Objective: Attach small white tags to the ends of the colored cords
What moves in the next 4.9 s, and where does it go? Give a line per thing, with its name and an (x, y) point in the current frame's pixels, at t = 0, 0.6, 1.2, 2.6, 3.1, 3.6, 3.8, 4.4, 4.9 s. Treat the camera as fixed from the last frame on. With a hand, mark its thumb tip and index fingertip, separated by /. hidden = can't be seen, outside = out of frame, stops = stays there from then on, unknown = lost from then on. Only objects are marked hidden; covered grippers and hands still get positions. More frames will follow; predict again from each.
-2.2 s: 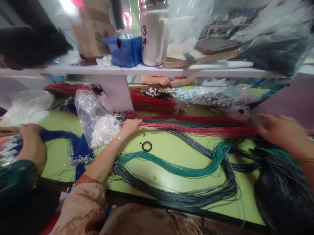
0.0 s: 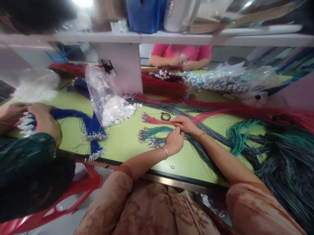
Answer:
green cord bundle: (201, 142) (220, 154) (215, 157) (197, 154) stops
dark gray cord bundle: (199, 150) (189, 163) (174, 157) stops
clear plastic bag of white tags: (105, 98) (105, 98) (105, 98) (138, 110) (119, 99) (113, 88) stops
left hand: (186, 138)/(182, 134) (169, 154)/(168, 144) (144, 130)/(145, 128) (133, 123)/(136, 121) unknown
right hand: (173, 124)/(169, 122) (164, 130)/(165, 123) (165, 129)/(164, 128) unknown

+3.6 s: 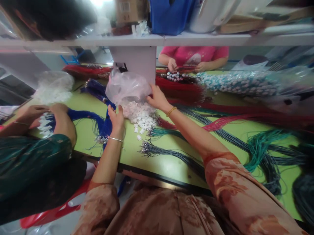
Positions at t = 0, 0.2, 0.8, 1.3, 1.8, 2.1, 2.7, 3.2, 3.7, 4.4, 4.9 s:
small white tag: hidden hidden (140, 140) (144, 140) (151, 143) (153, 145) (153, 152) (150, 147) (156, 142) (161, 142) (160, 139)
left hand: (120, 108)/(110, 105) (132, 128)/(133, 124) (139, 143)/(142, 138) (144, 139)/(143, 137) (152, 142)/(151, 142) (154, 143)/(153, 143) (155, 152)/(154, 153) (152, 147)/(152, 146) (155, 139)/(155, 139) (162, 140)/(161, 140) (162, 137)/(160, 137)
right hand: (146, 96)/(147, 86) (154, 124)/(154, 126) (159, 147)/(160, 150) (153, 144)/(154, 146) (160, 148)/(162, 151) (158, 149)/(161, 152) (158, 145)/(159, 149) (160, 140)/(160, 142) (164, 143)/(166, 145) (164, 144)/(166, 148) (171, 119)/(171, 121)

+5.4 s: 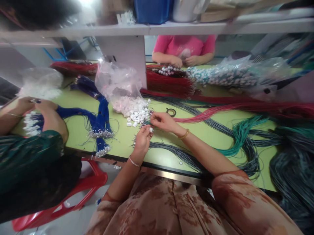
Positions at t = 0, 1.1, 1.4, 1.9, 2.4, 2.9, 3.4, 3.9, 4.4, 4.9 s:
small white tag: (151, 130) (154, 132) (154, 132) (181, 168) stops
small white tag: hidden hidden hidden hidden (132, 126) (143, 131) (141, 128) (146, 130) (147, 132) (144, 130)
left hand: (150, 127)/(150, 126) (154, 129)/(154, 127) (155, 129)/(155, 128) (172, 163)/(172, 161) (135, 128)/(134, 125) (144, 133)/(146, 129) (141, 127)/(141, 126) (146, 128)/(147, 126) (148, 130)/(148, 128) (144, 128)/(145, 127)
right hand: (153, 122)/(154, 124) (156, 131)/(161, 134) (157, 132)/(161, 135) (153, 145)/(154, 144) (156, 139)/(157, 142) (160, 139)/(159, 138) (149, 128)/(152, 129) (152, 132)/(154, 135) (151, 133)/(154, 137) (153, 134)/(155, 136)

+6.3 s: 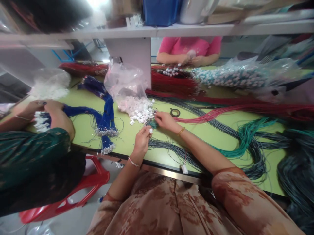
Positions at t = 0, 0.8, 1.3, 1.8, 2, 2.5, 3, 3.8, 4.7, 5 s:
small white tag: (151, 131) (154, 129) (156, 127) (155, 127) (155, 126) (156, 127) (156, 127) (184, 156) (177, 155) (177, 155)
small white tag: hidden hidden hidden hidden hidden hidden hidden hidden (132, 119) (141, 124)
left hand: (151, 129)/(151, 127) (154, 126)/(154, 125) (157, 124)/(157, 123) (155, 125)/(155, 124) (154, 124)/(155, 123) (155, 124)/(156, 123) (157, 125)/(158, 124) (189, 170)/(191, 168) (136, 120)/(135, 118) (141, 123)/(139, 122)
right hand: (156, 119)/(156, 122) (160, 129)/(161, 132) (160, 125)/(161, 129) (162, 113)/(163, 115) (163, 114)/(163, 117) (162, 128)/(162, 129) (163, 129)/(162, 130) (156, 134)/(157, 135) (156, 128)/(156, 129) (150, 126)/(151, 128)

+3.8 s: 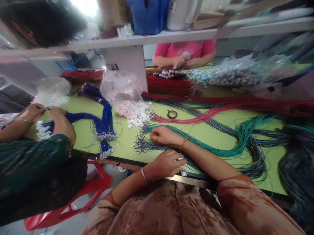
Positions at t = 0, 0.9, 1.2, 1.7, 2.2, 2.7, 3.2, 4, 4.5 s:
small white tag: (181, 158) (174, 157) stops
small white tag: hidden (129, 123) (137, 127) (140, 131) (139, 133) (143, 132) (139, 140) (145, 134) (147, 133)
left hand: (186, 172)/(188, 169) (133, 124)/(132, 122) (137, 126)/(136, 126) (139, 129)/(140, 129) (139, 131)/(139, 130) (143, 130)/(141, 131) (140, 138)/(140, 138) (144, 132)/(143, 131) (148, 132)/(146, 130)
right hand: (153, 136)/(154, 138) (153, 131)/(153, 131) (147, 129)/(147, 131) (146, 132)/(145, 133) (146, 134)/(146, 136) (146, 134)/(147, 136) (147, 134)/(146, 136) (151, 133)/(153, 136) (152, 131)/(155, 136)

